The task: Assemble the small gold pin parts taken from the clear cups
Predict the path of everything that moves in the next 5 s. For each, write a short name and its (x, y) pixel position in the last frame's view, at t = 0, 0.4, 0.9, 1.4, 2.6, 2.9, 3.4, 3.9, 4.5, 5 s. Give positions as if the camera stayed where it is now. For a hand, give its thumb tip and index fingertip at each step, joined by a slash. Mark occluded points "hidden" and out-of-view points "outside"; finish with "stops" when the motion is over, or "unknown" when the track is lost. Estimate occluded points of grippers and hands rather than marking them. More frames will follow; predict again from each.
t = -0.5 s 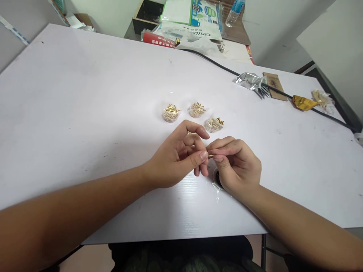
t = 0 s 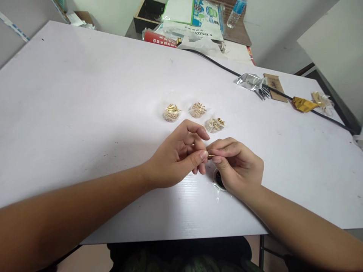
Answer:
left hand: (207, 154)/(205, 142) (208, 154)/(205, 143) (207, 155)/(206, 142) (206, 159)/(209, 145) (199, 162)/(209, 153) (199, 162)/(211, 159) (200, 159)/(206, 150) (201, 159)/(206, 156) (197, 165)/(198, 173) (210, 162)/(198, 172)
right hand: (211, 157)/(212, 158) (210, 157)/(211, 159) (207, 158)/(210, 162) (209, 163)/(212, 164) (206, 163)/(212, 167) (206, 163)/(211, 168) (206, 163)/(211, 164) (205, 163)/(211, 166) (201, 171)/(213, 171) (197, 174)/(215, 170)

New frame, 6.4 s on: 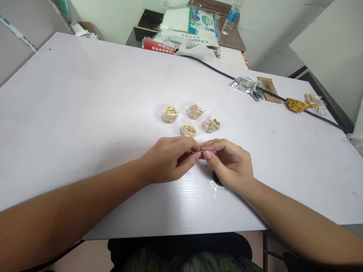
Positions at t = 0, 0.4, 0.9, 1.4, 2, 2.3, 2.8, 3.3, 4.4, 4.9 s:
thin gold pin: (202, 152) (203, 151) (203, 156) (204, 159) stops
left hand: (196, 154)/(195, 157) (194, 153)/(195, 159) (194, 157)/(196, 164) (199, 160)/(201, 168) (200, 163)/(200, 171) (199, 163)/(202, 171) (201, 163)/(203, 171) (201, 162)/(205, 168) (196, 163)/(195, 172) (199, 162)/(200, 173)
right hand: (203, 154)/(202, 155) (207, 151)/(203, 156) (205, 155)/(202, 167) (206, 160)/(208, 174) (206, 162)/(211, 176) (207, 162)/(211, 178) (206, 161)/(209, 177) (208, 161)/(210, 175) (206, 162)/(207, 178) (207, 160)/(212, 178)

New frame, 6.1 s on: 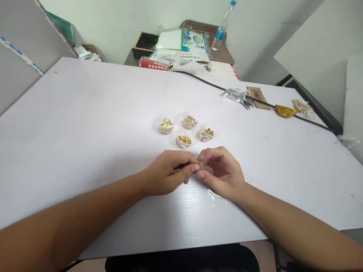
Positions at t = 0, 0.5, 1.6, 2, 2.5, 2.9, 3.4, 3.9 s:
thin gold pin: (201, 165) hidden hidden hidden hidden hidden (195, 159) (196, 158)
left hand: (196, 166)/(190, 178) (197, 126)/(199, 125) (181, 130)/(184, 139) (182, 132)/(181, 139) (188, 124)/(190, 133) (196, 151)/(200, 157) (194, 154)/(192, 156) (198, 160)/(191, 153)
right hand: (197, 172)/(202, 164) (210, 154)/(208, 155) (193, 157)/(191, 155) (194, 157)/(191, 156) (194, 158)/(194, 155) (196, 157)/(195, 157) (196, 162)/(197, 164) (198, 160)/(199, 160)

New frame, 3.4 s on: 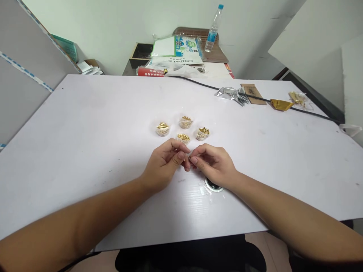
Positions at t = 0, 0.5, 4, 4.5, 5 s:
thin gold pin: (190, 157) (191, 156) (195, 152) (196, 150) (200, 149)
left hand: (187, 152)/(187, 154) (192, 157)/(186, 152) unknown
right hand: (191, 160)/(193, 162) (193, 158)/(194, 158) (194, 146)/(197, 146) (194, 146)/(197, 145) (200, 144)/(202, 145)

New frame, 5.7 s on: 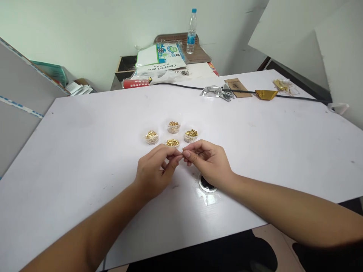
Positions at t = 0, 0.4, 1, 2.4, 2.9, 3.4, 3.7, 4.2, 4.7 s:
left hand: (179, 158)/(180, 159) (177, 157)/(175, 159) (178, 156)/(177, 159) (170, 159)/(172, 162) (172, 159)/(173, 161) (173, 159)/(172, 161) (175, 159)/(172, 160) (176, 154)/(173, 160) (174, 159)/(172, 163)
right hand: (181, 153)/(184, 154) (184, 158)/(183, 162) (186, 157)/(184, 162) (185, 158)/(183, 163) (182, 159)/(181, 163) (178, 159)/(179, 163) (176, 156)/(178, 161) (174, 155)/(179, 161) (177, 160)/(180, 162)

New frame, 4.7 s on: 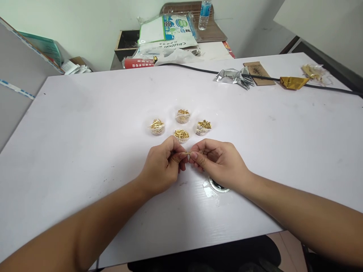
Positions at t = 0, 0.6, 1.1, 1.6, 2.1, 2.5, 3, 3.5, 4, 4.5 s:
left hand: (183, 153)/(180, 158) (173, 156)/(181, 158) (171, 158)/(181, 160) (173, 157)/(181, 160) (182, 150)/(180, 157) (184, 149)/(183, 155) (185, 155)/(187, 161) (184, 158)/(184, 167) (185, 161)/(183, 170) (187, 159)/(186, 168)
right hand: (187, 156)/(190, 157) (192, 153)/(192, 159) (194, 153)/(192, 159) (191, 155)/(191, 160) (189, 152)/(188, 154) (196, 154)/(193, 161) (199, 154)/(196, 161) (198, 156)/(208, 165) (196, 158)/(207, 166) (199, 154)/(204, 166)

